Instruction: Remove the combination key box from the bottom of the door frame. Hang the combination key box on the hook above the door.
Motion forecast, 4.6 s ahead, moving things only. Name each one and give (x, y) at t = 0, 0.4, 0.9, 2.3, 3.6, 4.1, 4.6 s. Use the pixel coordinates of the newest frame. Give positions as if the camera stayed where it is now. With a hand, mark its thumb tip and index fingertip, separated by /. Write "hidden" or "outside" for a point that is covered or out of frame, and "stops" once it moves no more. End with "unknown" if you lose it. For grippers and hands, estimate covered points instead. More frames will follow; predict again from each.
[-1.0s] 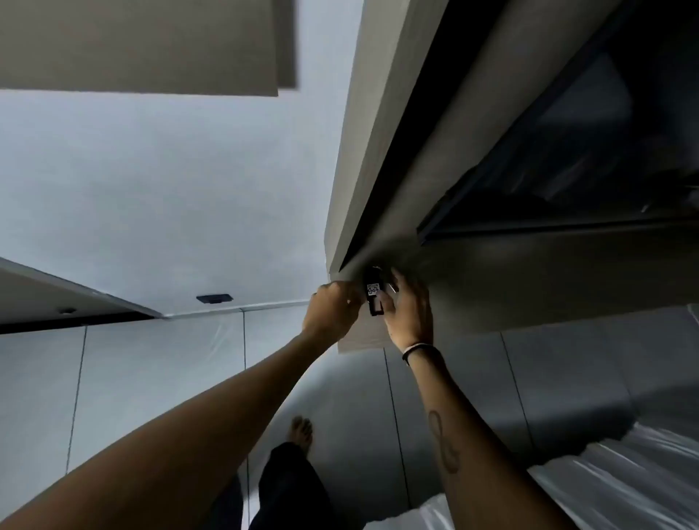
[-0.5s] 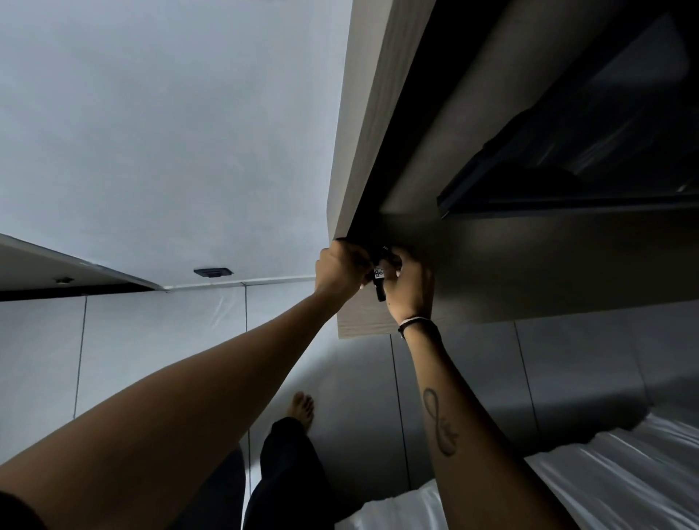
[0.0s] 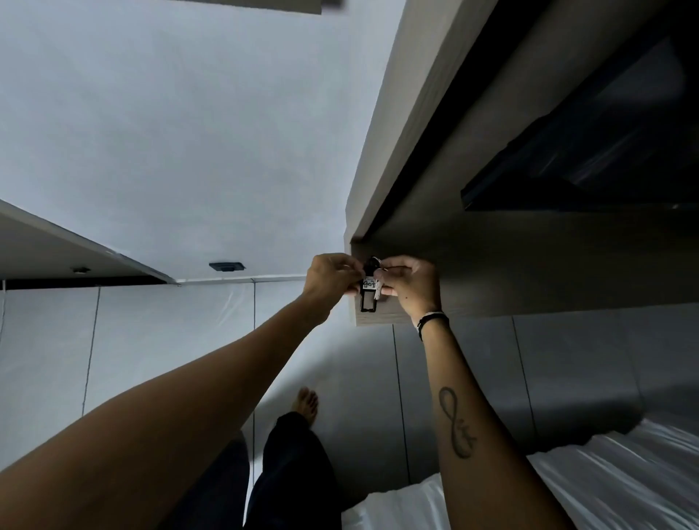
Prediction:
black key tag with QR sticker and keys: (369, 284) (244, 265) outside hidden hidden hidden hidden
left hand: (358, 278)/(360, 277) (232, 254)/(231, 252) outside unknown
right hand: (378, 276)/(379, 269) (268, 247)/(264, 240) outside unknown

